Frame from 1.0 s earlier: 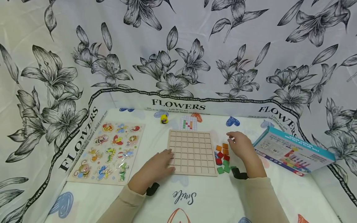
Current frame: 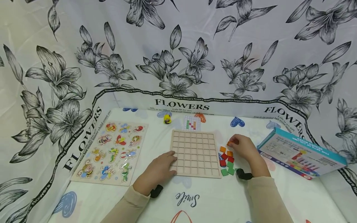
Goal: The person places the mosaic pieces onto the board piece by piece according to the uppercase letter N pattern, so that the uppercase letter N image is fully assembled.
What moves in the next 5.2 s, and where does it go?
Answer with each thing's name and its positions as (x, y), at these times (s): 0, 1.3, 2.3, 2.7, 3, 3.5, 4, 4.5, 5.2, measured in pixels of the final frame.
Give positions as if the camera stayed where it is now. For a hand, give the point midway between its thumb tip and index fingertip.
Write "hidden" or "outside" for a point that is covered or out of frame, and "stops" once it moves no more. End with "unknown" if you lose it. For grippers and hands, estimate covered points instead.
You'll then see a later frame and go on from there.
orange square tile: (229, 144) (200, 145) stops
orange square tile: (230, 154) (230, 154) (230, 154) (230, 154) (230, 152) (230, 153) (223, 146) (200, 148) (200, 151)
right hand: (225, 144) (196, 145) (213, 138) (226, 149) (224, 153) (225, 154) (218, 145) (198, 147) (197, 150)

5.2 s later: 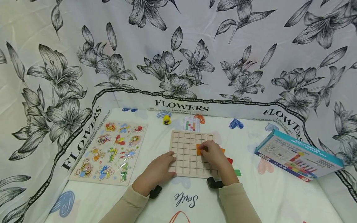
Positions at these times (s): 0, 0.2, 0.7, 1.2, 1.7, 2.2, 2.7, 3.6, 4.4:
orange square tile: (223, 151) (223, 151) (223, 151) (223, 151) (221, 150) (222, 150) (202, 155) (199, 158) (199, 158)
right hand: (196, 151) (195, 152) (196, 152) (220, 145) (219, 151) (219, 151) (201, 154) (196, 158) (215, 150)

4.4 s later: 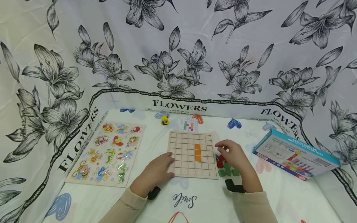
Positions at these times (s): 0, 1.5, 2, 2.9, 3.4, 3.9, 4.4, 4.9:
red square tile: hidden (204, 159) (198, 161) (198, 165) stops
red square tile: (221, 158) (221, 158) (221, 158) (221, 158) (221, 158) (221, 157) (212, 150) (191, 153)
right hand: (213, 150) (202, 159) (195, 161) (195, 166) (219, 156) (218, 159) (210, 151) (189, 153)

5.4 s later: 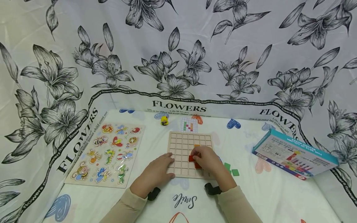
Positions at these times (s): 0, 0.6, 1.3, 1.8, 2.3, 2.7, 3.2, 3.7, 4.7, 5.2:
red square tile: (219, 165) (219, 165) (219, 165) (219, 164) (218, 154) (192, 151) (185, 151) stops
right hand: (188, 158) (187, 159) (215, 159) (215, 166) (214, 155) (189, 150) (181, 150) (182, 153) (222, 164) (224, 169)

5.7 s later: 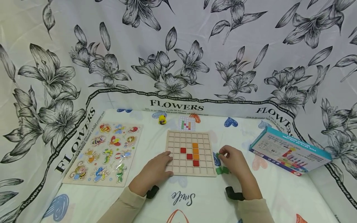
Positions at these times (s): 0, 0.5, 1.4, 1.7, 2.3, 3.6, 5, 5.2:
green square tile: (220, 156) (184, 142) (177, 145) stops
green square tile: (232, 170) (232, 170) (232, 170) (232, 170) (232, 170) (190, 150) (176, 150) (176, 150)
right hand: (215, 156) (181, 141) (173, 145) (176, 143) (220, 162) (186, 150) (182, 150) (203, 156)

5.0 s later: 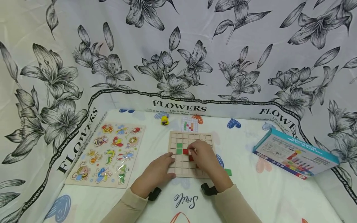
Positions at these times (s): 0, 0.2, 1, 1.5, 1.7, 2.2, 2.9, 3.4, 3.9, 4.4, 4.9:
green square tile: (229, 172) (229, 172) (228, 173) (230, 166) (213, 161) (179, 155) stops
green square tile: (222, 173) (222, 173) (222, 173) (222, 173) (222, 173) (222, 173) (222, 173) (222, 173) (222, 172) (209, 160) (182, 156)
right hand: (185, 151) (206, 158) (223, 175) (226, 168) (210, 162) (177, 155) (177, 157) (213, 165) (219, 175) (207, 161) (179, 156)

